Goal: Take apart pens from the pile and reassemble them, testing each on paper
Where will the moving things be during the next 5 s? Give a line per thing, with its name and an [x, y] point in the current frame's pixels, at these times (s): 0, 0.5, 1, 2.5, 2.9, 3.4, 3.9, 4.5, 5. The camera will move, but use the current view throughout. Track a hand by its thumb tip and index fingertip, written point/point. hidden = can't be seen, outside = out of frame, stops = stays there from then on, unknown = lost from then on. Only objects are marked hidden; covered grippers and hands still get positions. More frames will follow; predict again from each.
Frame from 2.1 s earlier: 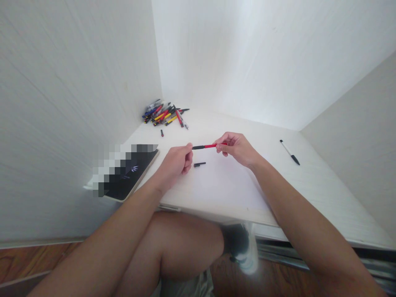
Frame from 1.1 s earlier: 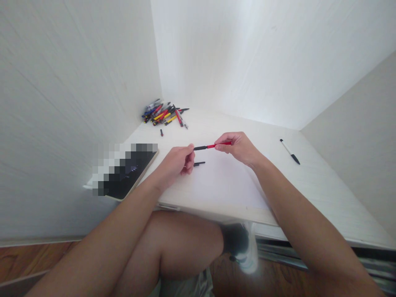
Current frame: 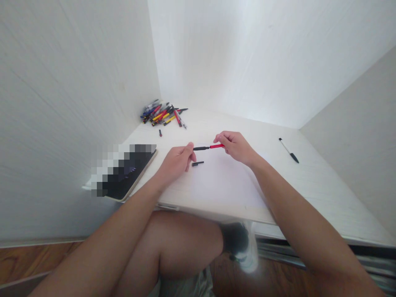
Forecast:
red pen barrel: [219, 146] [217, 145] [221, 144] [225, 142] [236, 143] [233, 153] hidden hidden [238, 152]
black pen grip section: [199, 148] [197, 146] [186, 139] [182, 138] [181, 138] [184, 138] [190, 140] [193, 143] [186, 136]
thin ink refill: hidden [208, 146] [199, 140] [195, 139] [196, 139] [197, 139] [203, 144] [203, 148] [199, 150]
left hand: [193, 143]/[195, 162] [191, 148]/[192, 153] [182, 140]/[181, 141] [177, 137]/[176, 139] [177, 138]/[176, 140] [179, 138]/[178, 140] [186, 140]/[186, 143] [194, 142]/[193, 150] [195, 139]/[193, 146]
right hand: [217, 136]/[216, 145] [214, 137]/[222, 150] [218, 135]/[223, 149] [220, 134]/[224, 144] [227, 131]/[234, 143] [225, 150]/[234, 153] [215, 142]/[215, 147] [206, 151]/[207, 160] [201, 158]/[203, 167]

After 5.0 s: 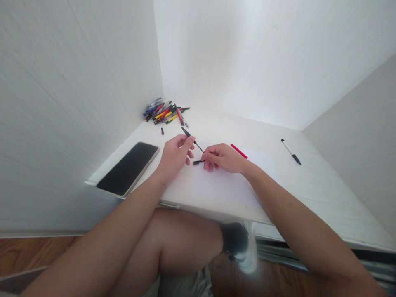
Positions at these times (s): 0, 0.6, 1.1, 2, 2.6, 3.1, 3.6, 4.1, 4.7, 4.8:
black pen grip section: [188, 134] [181, 133] [190, 154] hidden hidden hidden hidden [189, 155] stops
thin ink refill: [200, 148] [207, 144] [215, 137] [214, 140] [213, 137] [218, 133] [235, 134] [228, 138] stops
left hand: [197, 138]/[195, 144] [188, 139]/[187, 143] [189, 155]/[189, 156] [206, 151]/[204, 150] [207, 151]/[204, 149] [207, 156]/[208, 164] [213, 157]/[212, 163] [246, 211]/[242, 218] [250, 231]/[243, 238] [251, 233]/[243, 238]
right hand: [203, 156]/[204, 166] [207, 150]/[208, 158] [214, 142]/[215, 150] [211, 146]/[209, 145] [209, 144]/[211, 148] [215, 135]/[219, 142] [224, 130]/[232, 134] [221, 140]/[220, 139] [218, 140]/[220, 141] [217, 141]/[219, 141]

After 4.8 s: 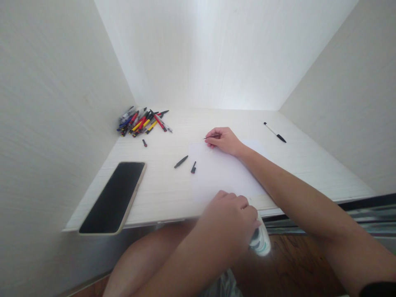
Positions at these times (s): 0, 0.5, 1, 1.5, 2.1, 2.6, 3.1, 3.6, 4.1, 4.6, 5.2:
left hand: [262, 225]/[255, 232] [258, 226]/[250, 227] [256, 231]/[251, 231] [254, 232]/[250, 231] [254, 233]/[250, 236] [252, 233]/[248, 237] [253, 231]/[248, 234] [253, 230]/[248, 235] [253, 232]/[247, 236] [255, 230]/[248, 231] [251, 234]/[249, 238]

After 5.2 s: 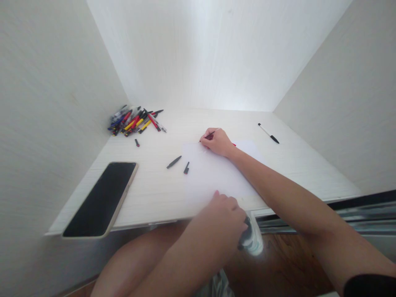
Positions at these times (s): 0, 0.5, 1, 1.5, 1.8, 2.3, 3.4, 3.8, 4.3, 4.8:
black pen grip section: [174, 162] [174, 162] hidden hidden hidden hidden hidden [175, 160] [170, 152] [180, 148]
thin ink refill: [209, 135] [214, 131] [206, 135] [204, 140] [203, 145] [202, 151] [198, 145] [204, 131] [210, 125] [200, 135]
left hand: [243, 235]/[241, 238] [241, 227]/[240, 235] [195, 164]/[193, 170] [195, 163]/[191, 168] [196, 164]/[191, 169] [199, 171]/[190, 169] [190, 156]/[177, 153] [177, 160]/[177, 154] [170, 153]/[176, 147] [178, 148]/[171, 149]
right hand: [203, 140]/[203, 142] [205, 135]/[208, 135] [196, 149]/[199, 145] [195, 155]/[198, 151] [195, 160]/[197, 158] [194, 168]/[192, 166] [190, 155]/[188, 151] [199, 133]/[203, 127] [203, 127]/[214, 112] [195, 139]/[200, 120]

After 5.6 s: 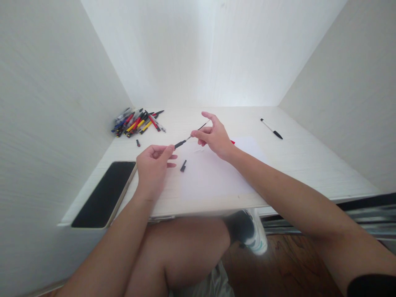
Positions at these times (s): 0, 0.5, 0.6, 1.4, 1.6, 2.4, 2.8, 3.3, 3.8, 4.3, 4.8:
black pen grip section: [179, 144] [185, 146] [185, 146] [189, 152] [190, 151] [190, 152] [177, 147] [169, 150] [164, 159] [163, 161] [163, 162]
thin ink refill: [199, 130] [193, 137] [193, 136] [194, 142] [195, 141] [193, 142] [178, 132] [173, 137] [170, 149] stops
left hand: [175, 146]/[170, 149] [183, 149]/[177, 151] [183, 149]/[178, 151] [189, 157]/[186, 157] [189, 156]/[186, 157] [190, 159]/[188, 157] [181, 151]/[177, 147] [171, 156]/[168, 152] [165, 165]/[168, 163] [175, 157]/[177, 153] [198, 151]/[202, 149]
right hand: [190, 132]/[200, 113] [188, 138]/[190, 124] [188, 137]/[188, 129] [190, 135]/[183, 132] [192, 133]/[184, 129] [189, 133]/[187, 113] [206, 117]/[205, 119] [203, 150]/[197, 150] [202, 148]/[198, 149] [204, 149]/[200, 150] [209, 147]/[204, 148]

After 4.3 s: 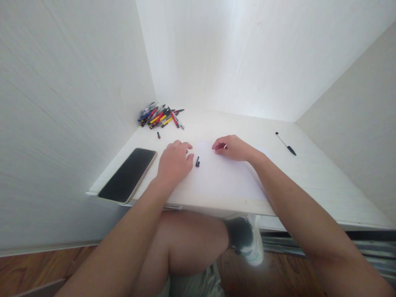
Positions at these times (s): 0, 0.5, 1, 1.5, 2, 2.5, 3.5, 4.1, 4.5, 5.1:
left hand: [191, 153]/[192, 150] [212, 152]/[215, 151] [200, 138]/[205, 138] [212, 143]/[217, 143] [210, 145]/[214, 145] [212, 144]/[213, 145] [209, 139]/[213, 142] [205, 139]/[210, 138] [205, 142]/[206, 138] [217, 125]/[219, 125]
right hand: [218, 151]/[213, 151] [223, 150]/[217, 150] [222, 150]/[217, 147] [229, 151]/[227, 149] [231, 153]/[229, 151] [229, 153]/[227, 152] [234, 153]/[229, 152] [232, 154]/[228, 151] [226, 151]/[221, 148] [227, 129]/[224, 127]

